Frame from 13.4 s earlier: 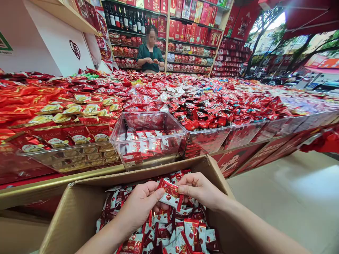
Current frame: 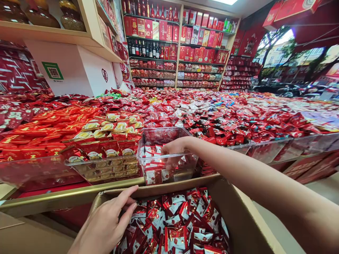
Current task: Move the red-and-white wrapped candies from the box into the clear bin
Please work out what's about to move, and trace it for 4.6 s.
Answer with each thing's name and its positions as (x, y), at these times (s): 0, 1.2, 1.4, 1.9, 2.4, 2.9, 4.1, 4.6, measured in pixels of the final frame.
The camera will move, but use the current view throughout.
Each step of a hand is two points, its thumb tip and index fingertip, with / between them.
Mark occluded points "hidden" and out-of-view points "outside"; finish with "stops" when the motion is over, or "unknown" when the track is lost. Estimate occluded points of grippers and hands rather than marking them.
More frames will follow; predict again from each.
red-and-white wrapped candy: hidden hidden hidden (170, 176) (168, 148) hidden hidden hidden
right hand: (167, 173)/(164, 165) (164, 168)/(166, 163) (164, 162)/(167, 159) (172, 178)/(168, 170) (173, 158)/(172, 153) (169, 173)/(166, 168) (179, 159)/(181, 160) (189, 202)/(190, 204)

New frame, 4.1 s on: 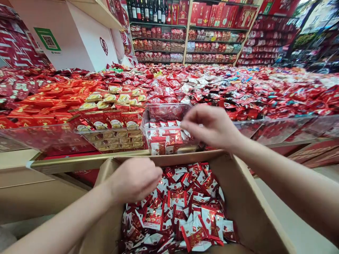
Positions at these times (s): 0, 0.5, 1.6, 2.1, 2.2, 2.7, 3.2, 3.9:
red-and-white wrapped candy: hidden hidden (197, 109) (172, 124) (170, 123) (168, 123) (168, 123) hidden
left hand: (155, 174)/(158, 175) (160, 176)/(159, 174) (181, 202)/(184, 197) (172, 207)/(176, 201) (172, 207)/(176, 201) (173, 209)/(174, 206) (173, 205)/(178, 201) (171, 133)/(169, 134)
right hand: (180, 126)/(182, 128) (188, 170)/(189, 172) (209, 110)/(204, 110) (171, 127)/(171, 125) (171, 128)/(171, 126) (173, 132)/(171, 135) (174, 131)/(173, 135) (175, 134)/(170, 132)

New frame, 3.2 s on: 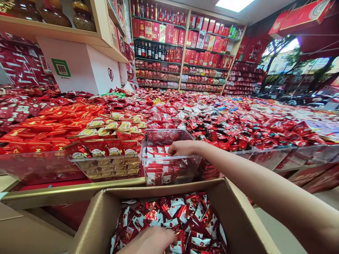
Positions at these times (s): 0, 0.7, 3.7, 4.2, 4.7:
left hand: outside/(178, 249) (171, 161)/(169, 162) (168, 161)/(167, 160) (168, 157)/(167, 155) (172, 156)/(171, 155)

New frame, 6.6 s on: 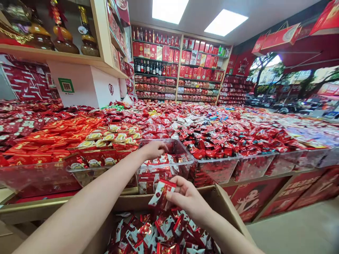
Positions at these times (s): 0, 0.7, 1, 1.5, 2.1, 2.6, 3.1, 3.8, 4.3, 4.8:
red-and-white wrapped candy: (163, 193) (169, 199) (172, 176) (164, 159) (164, 159) (164, 158) (164, 158) (166, 159) (166, 160) hidden
left hand: (167, 149)/(167, 150) (163, 199)/(162, 190) (158, 192)/(161, 190) (163, 164)/(163, 164) (165, 167)/(161, 174) (169, 170)/(163, 175) (167, 173)/(164, 179) (171, 172)/(167, 179) (170, 172)/(169, 176) (172, 175)/(171, 180)
right hand: (166, 195)/(168, 193) (179, 212)/(170, 181) (181, 174)/(174, 169) (170, 177)/(171, 176) (166, 178)/(170, 177) (165, 177)/(170, 177) unknown

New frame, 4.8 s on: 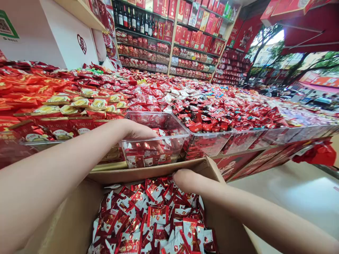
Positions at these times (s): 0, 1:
right hand: (180, 189)/(176, 193) (181, 166)/(178, 159)

